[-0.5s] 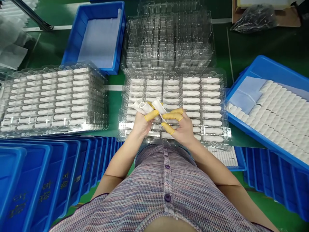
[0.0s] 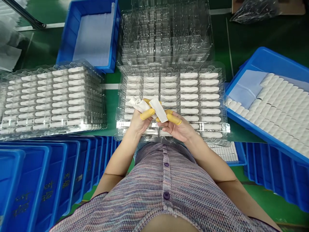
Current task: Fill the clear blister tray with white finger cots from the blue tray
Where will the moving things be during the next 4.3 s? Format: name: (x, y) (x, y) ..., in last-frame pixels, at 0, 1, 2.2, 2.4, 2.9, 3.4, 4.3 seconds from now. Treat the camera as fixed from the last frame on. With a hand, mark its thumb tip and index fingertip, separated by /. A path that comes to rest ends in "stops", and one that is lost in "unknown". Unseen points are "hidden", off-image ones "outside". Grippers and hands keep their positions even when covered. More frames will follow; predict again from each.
white finger cot: (159, 110) (160, 112) (162, 113) (160, 116) (173, 115) hidden hidden
white finger cot: (144, 106) (151, 110) (145, 108) (142, 105) (143, 106) (153, 110) (163, 111)
white finger cot: (137, 106) (145, 109) (140, 106) (139, 107) (131, 101) (139, 106) (149, 106)
left hand: (155, 107)/(152, 103) (158, 111)/(159, 110) (161, 109)/(150, 109) (156, 111)/(149, 111) (144, 97)/(144, 100) (154, 105)/(149, 100) (164, 107)/(162, 100)
right hand: (165, 114)/(164, 115) (166, 123)/(165, 115) (167, 122)/(170, 114) (172, 117)/(163, 121) (178, 121)/(178, 116) (167, 119)/(164, 120) (166, 120)/(168, 116)

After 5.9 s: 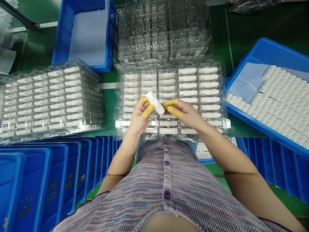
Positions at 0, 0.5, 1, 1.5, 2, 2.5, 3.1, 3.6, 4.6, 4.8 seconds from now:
white finger cot: (155, 103) (158, 105) (171, 98) (167, 103) hidden hidden hidden hidden hidden hidden
white finger cot: hidden hidden hidden hidden hidden hidden (242, 109) (239, 107) (233, 104) (232, 102)
white finger cot: hidden hidden hidden hidden hidden hidden (237, 107) (235, 106) (231, 103) (231, 102)
left hand: (154, 105)/(152, 100) (155, 103)/(159, 92) (157, 106)/(155, 96) (162, 116)/(159, 100) (163, 115)/(158, 101) (162, 115)/(158, 102) (161, 114)/(157, 102) (163, 114)/(156, 103) (162, 114)/(156, 103) (160, 115)/(156, 103)
right hand: (164, 109)/(161, 110) (169, 112)/(167, 111) (173, 104)/(174, 98) (174, 105)/(169, 102) (173, 102)/(168, 101) (203, 88)/(196, 87) (239, 115)/(241, 100) (233, 114)/(237, 98) (227, 109)/(232, 93) (224, 108)/(227, 91)

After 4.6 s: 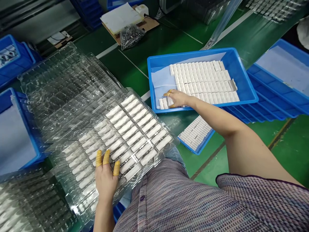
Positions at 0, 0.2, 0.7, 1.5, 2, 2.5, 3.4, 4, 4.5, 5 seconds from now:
white finger cot: (170, 101) (167, 102) (166, 101) (162, 101) (121, 148) (95, 171) (101, 171) (104, 171) (106, 166) (84, 169)
white finger cot: (168, 102) (166, 102) (165, 102) (161, 101) (118, 150) (93, 174) (97, 172) (100, 170) (103, 166) (80, 171)
white finger cot: (166, 103) (165, 103) (164, 102) (160, 102) (97, 169) (53, 215) (60, 205) (64, 199) (72, 191) (38, 208)
white finger cot: (162, 104) (162, 104) (161, 103) (159, 102) (98, 169) (53, 208) (62, 202) (68, 199) (78, 192) (40, 204)
white finger cot: (160, 104) (160, 104) (160, 104) (158, 103) (99, 166) (58, 205) (65, 196) (69, 191) (76, 183) (45, 198)
left hand: (117, 159)/(109, 151) (117, 159)/(109, 150) (117, 159)/(109, 150) (118, 159)/(109, 150) (99, 172)/(124, 147) (102, 173)/(96, 166) (107, 164)/(102, 160) (104, 193)/(82, 165) (31, 201)/(68, 162) (81, 175)/(91, 158)
right hand: (170, 107)/(163, 95) (166, 109)/(159, 97) (165, 107)/(160, 97) (159, 107)/(156, 99) (119, 168)/(95, 161) (89, 192)/(50, 190) (81, 190)/(75, 175) (80, 167)/(82, 170) (74, 166)/(92, 163) (81, 160)/(83, 153)

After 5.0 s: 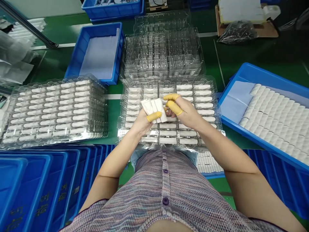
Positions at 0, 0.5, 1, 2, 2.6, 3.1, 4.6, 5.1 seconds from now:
white finger cot: (161, 110) (164, 110) (156, 115) (167, 104) hidden hidden hidden hidden
white finger cot: (156, 110) (150, 109) (146, 111) (134, 109) (151, 110) (154, 113) (167, 100) hidden
white finger cot: (151, 110) (146, 109) (142, 110) (128, 113) (138, 109) (141, 110) (144, 111) (153, 105)
white finger cot: (148, 108) (143, 109) (140, 108) (124, 111) (135, 109) (138, 107) (138, 110) (141, 106)
white finger cot: (145, 108) (140, 109) (138, 106) (121, 109) (133, 110) (137, 106) (133, 109) (132, 107)
left hand: (165, 113)/(161, 108) (163, 111)/(156, 111) (152, 110)/(151, 105) (134, 107)/(131, 105) (153, 112)/(148, 108) (152, 111)/(151, 100) (138, 100)/(141, 104) (144, 104)/(143, 103)
right hand: (165, 103)/(161, 100) (163, 116)/(162, 108) (165, 120)/(158, 120) (175, 105)/(172, 101) (158, 114)/(158, 115) (161, 116)/(157, 115) (170, 100)/(166, 100) (152, 117)/(157, 110)

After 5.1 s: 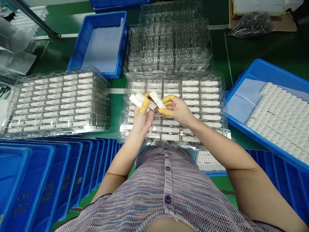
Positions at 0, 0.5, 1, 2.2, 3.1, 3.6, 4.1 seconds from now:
white finger cot: (157, 101) (159, 104) (157, 109) hidden hidden hidden hidden
white finger cot: (145, 101) (147, 108) (143, 108) (150, 107) (157, 107) stops
left hand: (149, 98)/(147, 98) (157, 101)/(149, 100) (153, 105)/(152, 101) (149, 101)/(145, 95) (154, 100)/(151, 99) (159, 101)/(150, 105) (157, 103)/(156, 103)
right hand: (156, 113)/(161, 105) (160, 112)/(166, 109) (161, 112)/(159, 111) (166, 94)/(164, 96) (159, 112)/(157, 112) (158, 118)/(156, 112) (158, 116)/(153, 116)

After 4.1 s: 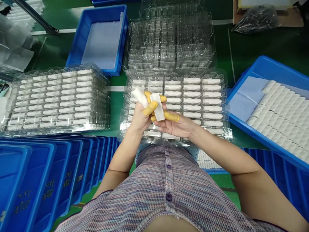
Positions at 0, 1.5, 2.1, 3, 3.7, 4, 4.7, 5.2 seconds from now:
white finger cot: (141, 98) (148, 102) (148, 112) hidden hidden hidden hidden hidden
bunch of white finger cots: hidden hidden hidden (254, 122) (254, 122) (254, 122) (255, 123) (268, 106)
left hand: (159, 101)/(157, 101) (144, 101)/(143, 96) (143, 109)/(150, 98) (149, 127)/(151, 117) (150, 128)/(154, 120) stops
right hand: (160, 115)/(154, 114) (155, 102)/(152, 104) (155, 118)/(153, 115) (152, 136)/(150, 137) (262, 115)/(264, 109) (245, 113)/(257, 104) (245, 130)/(245, 114) (253, 115)/(265, 99)

